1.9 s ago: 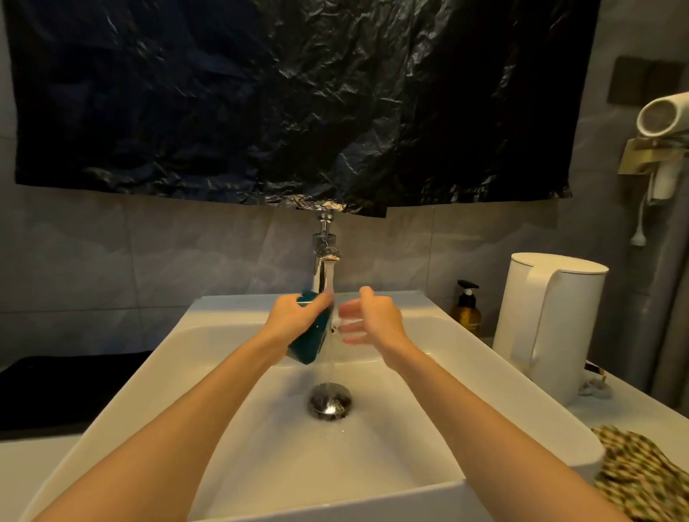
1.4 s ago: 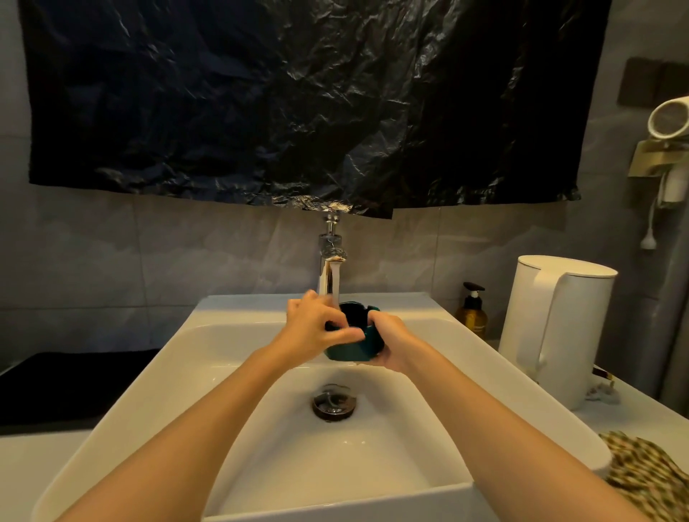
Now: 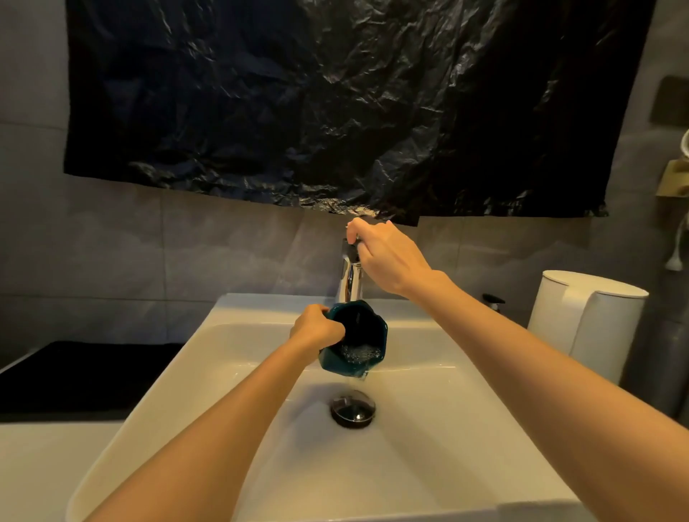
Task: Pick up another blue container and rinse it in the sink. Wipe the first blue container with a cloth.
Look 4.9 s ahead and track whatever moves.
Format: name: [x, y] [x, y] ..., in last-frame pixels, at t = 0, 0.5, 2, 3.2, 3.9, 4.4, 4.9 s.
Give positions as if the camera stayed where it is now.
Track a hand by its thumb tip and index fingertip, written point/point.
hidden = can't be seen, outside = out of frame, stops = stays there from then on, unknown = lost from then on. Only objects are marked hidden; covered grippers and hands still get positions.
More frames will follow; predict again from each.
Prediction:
teal faceted ashtray-like container: [353, 339] [367, 343] [356, 349] outside outside outside outside
left hand: [339, 331]/[333, 315] [355, 332]/[355, 310] [343, 343]/[339, 322] outside outside outside outside
right hand: [365, 234]/[354, 239] [383, 351]/[381, 327] [374, 328]/[386, 300] outside outside outside outside

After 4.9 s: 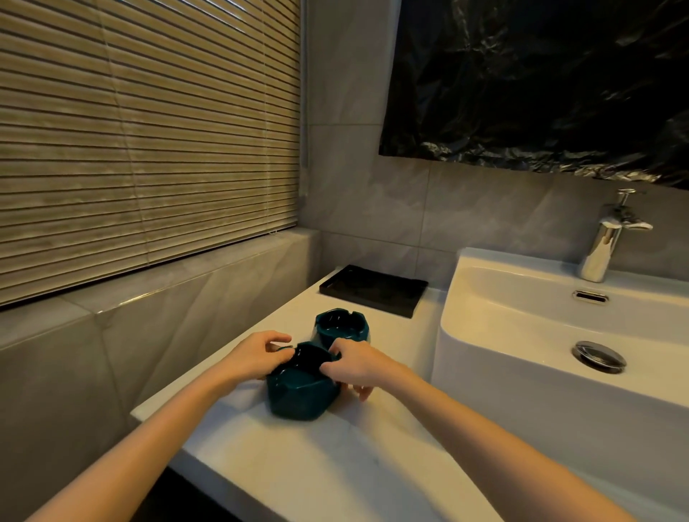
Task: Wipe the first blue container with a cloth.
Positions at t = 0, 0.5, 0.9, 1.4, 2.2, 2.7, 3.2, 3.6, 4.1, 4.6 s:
teal faceted ashtray-like container: [303, 382] [307, 358] [410, 272] [604, 269] [681, 283] [674, 297] [683, 316] [686, 329] [677, 303] [637, 286]
left hand: [293, 347]/[295, 338] [283, 340]/[293, 329] [390, 261]/[388, 245] [584, 285]/[587, 235] [670, 305]/[663, 254] [655, 288]/[634, 260] [663, 303]/[655, 273] [671, 315]/[664, 285] [655, 288]/[643, 264] [632, 275]/[631, 246]
right hand: [322, 365]/[330, 360] [333, 337]/[335, 340] [438, 246]/[445, 251] [636, 269]/[622, 240] outside outside outside outside outside [636, 285]/[658, 268]

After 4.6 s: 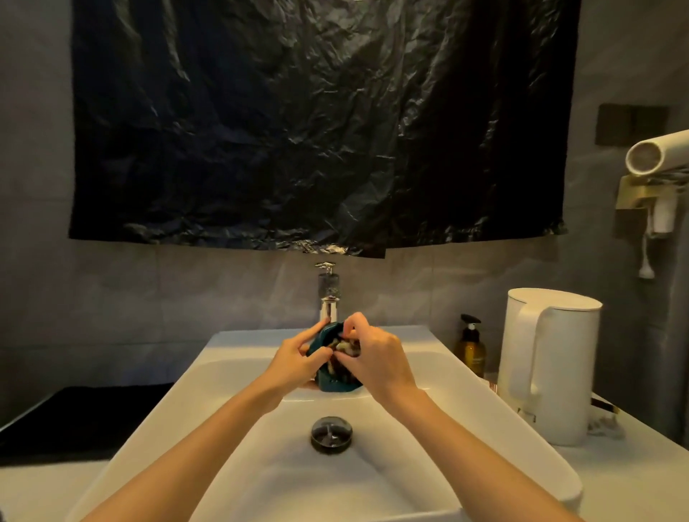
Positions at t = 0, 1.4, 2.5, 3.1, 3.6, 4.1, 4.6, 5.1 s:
yellow checkered cloth: [344, 351] [317, 362] [310, 378] [316, 366] [316, 374] [316, 361] [308, 382] [337, 342]
left hand: [330, 348]/[329, 317] [311, 346]/[312, 317] [317, 345]/[318, 315] [324, 348]/[327, 319] [318, 348]/[321, 322] [315, 342]/[316, 310] [315, 343]/[317, 313] [307, 342]/[309, 317]
right hand: [334, 357]/[344, 338] [340, 372]/[352, 371] [333, 375]/[320, 367] [331, 367]/[329, 353] [318, 388]/[308, 373] [345, 373]/[353, 366] [323, 364]/[316, 369] [386, 312]/[383, 328]

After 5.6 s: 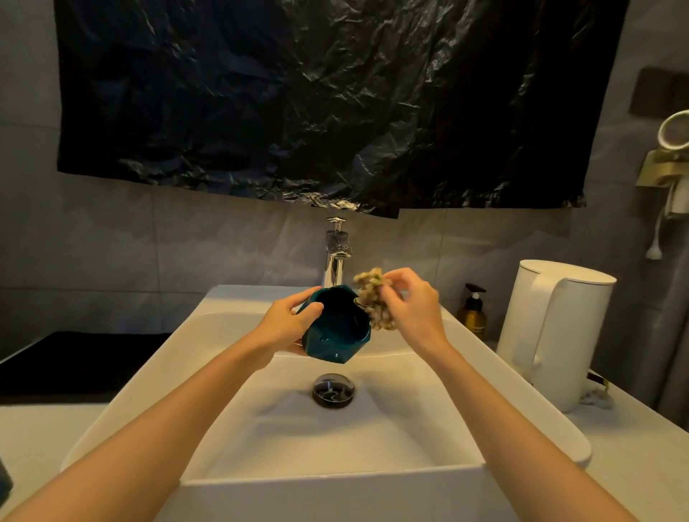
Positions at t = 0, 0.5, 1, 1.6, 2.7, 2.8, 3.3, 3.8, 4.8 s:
yellow checkered cloth: [374, 298] [373, 344] [377, 360] [374, 360] [371, 352] [368, 355] [372, 339] [380, 352] [361, 355]
left hand: [320, 301]/[325, 288] [319, 295]/[319, 279] [336, 309]/[338, 278] [329, 305]/[330, 282] [327, 305]/[325, 279] [327, 306]/[325, 279] [317, 299]/[312, 276] [328, 306]/[327, 281] [331, 307]/[329, 275]
right hand: [381, 282]/[381, 278] [344, 310]/[339, 308] [370, 316]/[373, 328] [368, 310]/[359, 316] [354, 337]/[363, 277] [352, 330]/[374, 284] [381, 300]/[389, 325] [374, 296]/[375, 318] [354, 328]/[353, 329]

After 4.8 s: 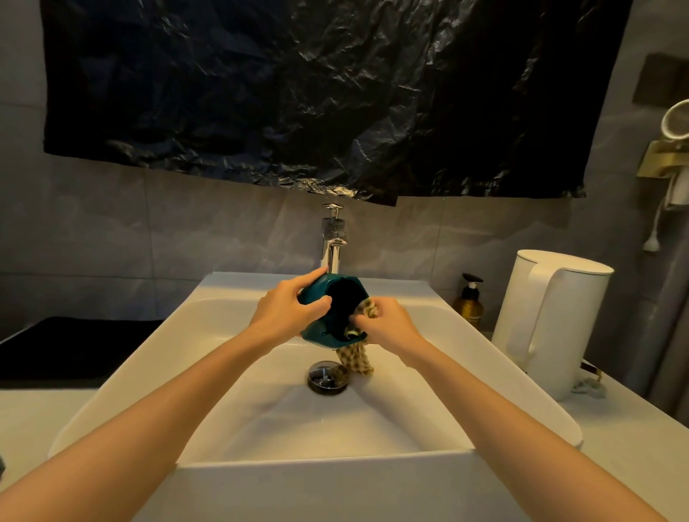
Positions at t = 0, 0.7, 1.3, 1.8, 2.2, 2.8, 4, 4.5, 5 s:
teal faceted ashtray-like container: [335, 310] [343, 312] [342, 322] [345, 334] [336, 333] [342, 341] [340, 346] [343, 310] [347, 324]
yellow checkered cloth: [356, 342] [370, 343] [368, 341] [364, 320] [360, 342] [376, 367] [379, 375] [355, 361] [371, 358]
left hand: [327, 294]/[324, 262] [334, 300]/[336, 264] [334, 306]/[338, 274] [339, 315]/[347, 288] [329, 310]/[334, 289] [337, 318]/[344, 293] [340, 316]/[354, 302] [334, 308]/[336, 269] [338, 316]/[345, 284]
right hand: [350, 316]/[348, 317] [370, 311]/[366, 307] [366, 311]/[353, 301] [359, 306]/[355, 300] [339, 320]/[341, 300] [364, 323]/[358, 322] [362, 320]/[362, 330] [368, 322]/[360, 314] [372, 317]/[365, 313]

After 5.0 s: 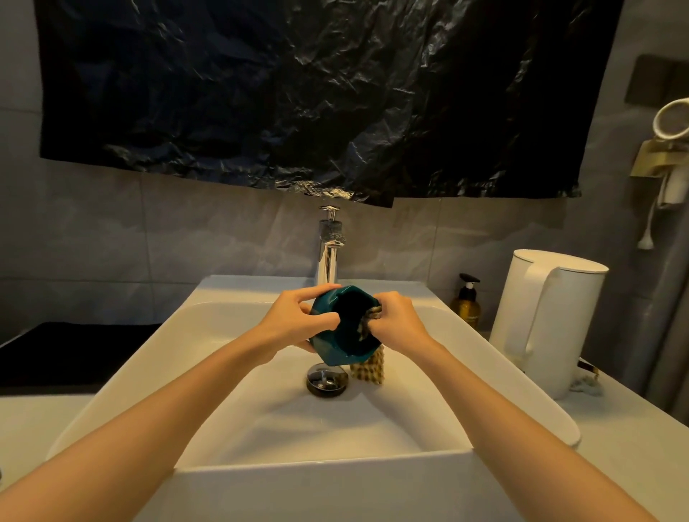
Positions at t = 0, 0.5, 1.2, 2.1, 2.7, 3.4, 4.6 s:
teal faceted ashtray-like container: [344, 325] [344, 336] [344, 345] [335, 333] [339, 340] [338, 332] [338, 332]
yellow checkered cloth: [369, 360] [374, 368] [381, 377] [367, 366] [372, 378] [366, 372] [372, 364]
left hand: [336, 317]/[342, 285] [335, 325]/[347, 296] [336, 325]/[351, 301] [332, 322]/[333, 290] [334, 327]/[337, 300] [333, 317]/[338, 289] [334, 316]/[340, 294]
right hand: [370, 318]/[363, 314] [364, 323]/[355, 315] [356, 314]/[360, 321] [359, 323]/[348, 315] [354, 315]/[355, 315] [360, 311]/[358, 307] [364, 310]/[352, 288]

